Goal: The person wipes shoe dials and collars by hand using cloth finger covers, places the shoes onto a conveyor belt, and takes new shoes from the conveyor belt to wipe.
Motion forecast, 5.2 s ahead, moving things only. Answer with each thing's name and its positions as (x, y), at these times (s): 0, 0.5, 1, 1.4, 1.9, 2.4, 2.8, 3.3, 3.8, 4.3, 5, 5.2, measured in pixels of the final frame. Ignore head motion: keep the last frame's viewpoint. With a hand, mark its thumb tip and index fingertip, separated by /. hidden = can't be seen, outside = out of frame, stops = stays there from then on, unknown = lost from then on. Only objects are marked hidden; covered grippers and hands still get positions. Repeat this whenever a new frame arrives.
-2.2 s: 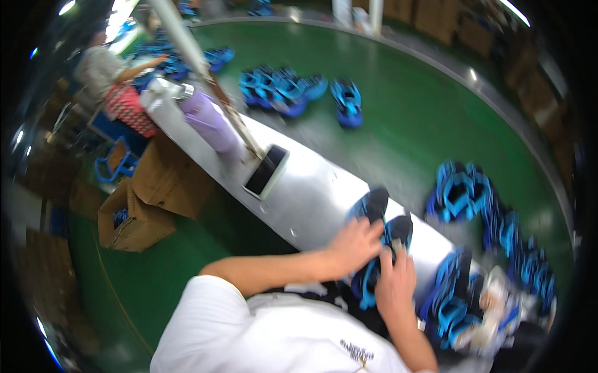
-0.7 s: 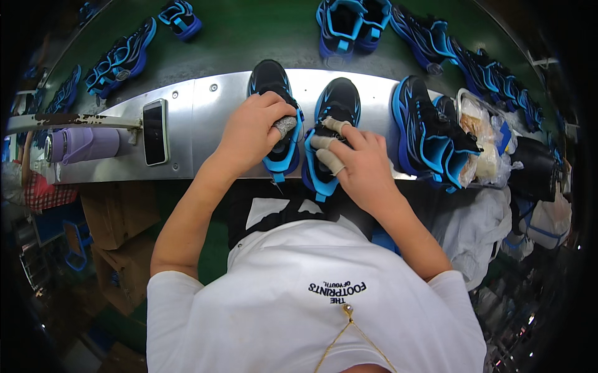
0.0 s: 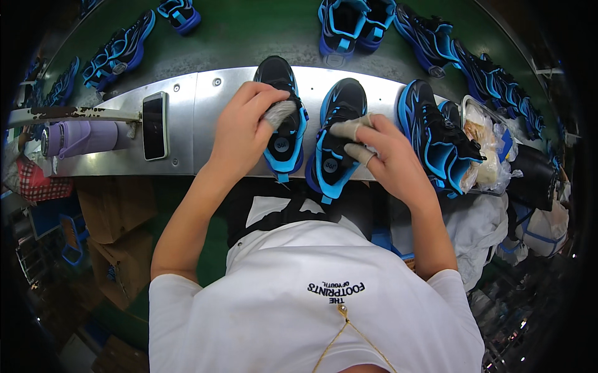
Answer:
left hand: (271, 116)/(285, 97) (265, 124)/(283, 110) (268, 111)/(285, 99) (276, 119)/(288, 106) (276, 119)/(285, 104) (296, 146)/(302, 142) (328, 172)/(337, 173) (331, 169)/(341, 170) (328, 166)/(340, 167) (328, 167)/(339, 171) (330, 154)/(319, 140) (328, 156)/(323, 140)
right hand: (355, 148)/(341, 129) (350, 152)/(337, 134) (347, 155)/(337, 128) (343, 157)/(337, 130) (344, 151)/(341, 126) (337, 156)/(329, 131) (335, 156)/(324, 126) (331, 157)/(321, 130) (332, 153)/(325, 127) (337, 143)/(334, 115) (326, 166)/(334, 115) (325, 166)/(333, 115)

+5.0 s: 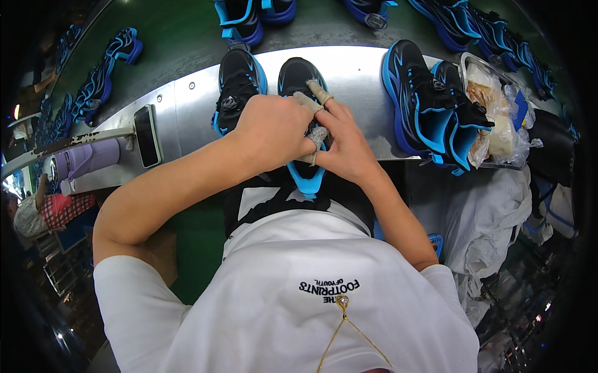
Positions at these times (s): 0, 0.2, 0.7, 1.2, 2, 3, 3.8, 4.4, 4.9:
black and blue dial sneaker: (239, 89) (239, 89) (239, 89) (238, 108) (253, 114) (242, 111) (224, 112) (220, 93) outside
black and blue dial sneaker: (303, 121) (301, 123) (299, 126) (291, 127) (291, 127) (291, 127) (291, 127) (315, 109) outside
black and blue dial sneaker: (239, 21) (239, 21) (239, 21) (239, 21) (239, 21) (239, 21) (239, 21) (239, 21) (178, 28)
black and blue dial sneaker: (278, 10) (278, 10) (278, 10) (278, 10) (278, 10) (278, 10) (278, 10) (278, 10) outside
black and blue dial sneaker: (369, 10) (369, 10) (369, 10) (369, 10) (369, 10) (369, 10) (369, 10) outside outside
left hand: (302, 140)/(290, 127) (299, 142)/(291, 126) (282, 141)/(305, 117) (247, 115)/(245, 95) (254, 118)/(255, 93) (258, 121)/(250, 105) (254, 124)/(255, 112) (299, 165)/(306, 143) (232, 14)/outside
right hand: (301, 154)/(299, 98) (299, 154)/(298, 98) (296, 130)/(295, 87) (266, 77)/(268, 49) (235, 75)/(228, 59) (235, 78)/(229, 62) (233, 81)/(230, 68) (329, 8)/outside outside

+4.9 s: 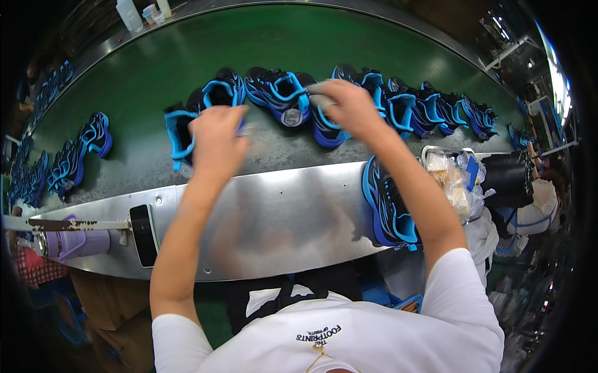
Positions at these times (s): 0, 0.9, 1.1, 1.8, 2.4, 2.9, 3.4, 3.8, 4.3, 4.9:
black and blue dial sneaker: (329, 118) (305, 174) stops
black and blue dial sneaker: (184, 131) (251, 246) (257, 252) (255, 241) (256, 245) (259, 241) (258, 242) (258, 241) (258, 240) (256, 236)
black and blue dial sneaker: (222, 96) (288, 218) (291, 225) (295, 216) (292, 224) (295, 232) (295, 224) (294, 225) (297, 229) (301, 227)
left hand: (243, 132)/(241, 112) (270, 284)/(255, 269) (252, 247)/(249, 228) (261, 258)/(272, 244) (259, 251)/(263, 229) (259, 246)/(263, 230) (262, 247)/(259, 227) (260, 254)/(258, 231) (260, 250)/(257, 227) (314, 265)/(320, 253)
right hand: (312, 103)/(310, 93) (329, 255)/(316, 241) (309, 219)/(290, 202) (311, 229)/(290, 216) (305, 239)/(285, 219) (300, 231)/(294, 223) (306, 222)/(287, 214) (304, 224)/(287, 210) (304, 233)/(287, 215) (309, 230)/(292, 215)

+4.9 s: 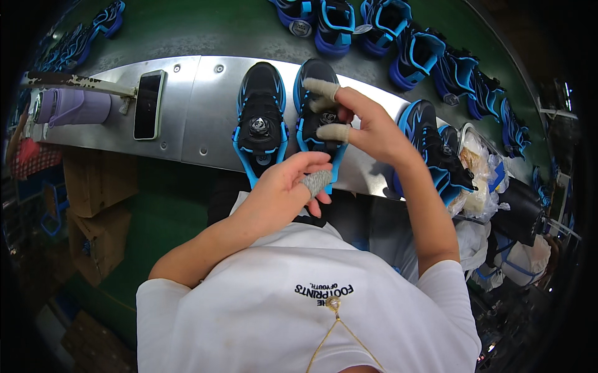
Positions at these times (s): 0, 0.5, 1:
left hand: (318, 176)/(327, 166) (322, 159)/(335, 150) (326, 160)/(338, 153)

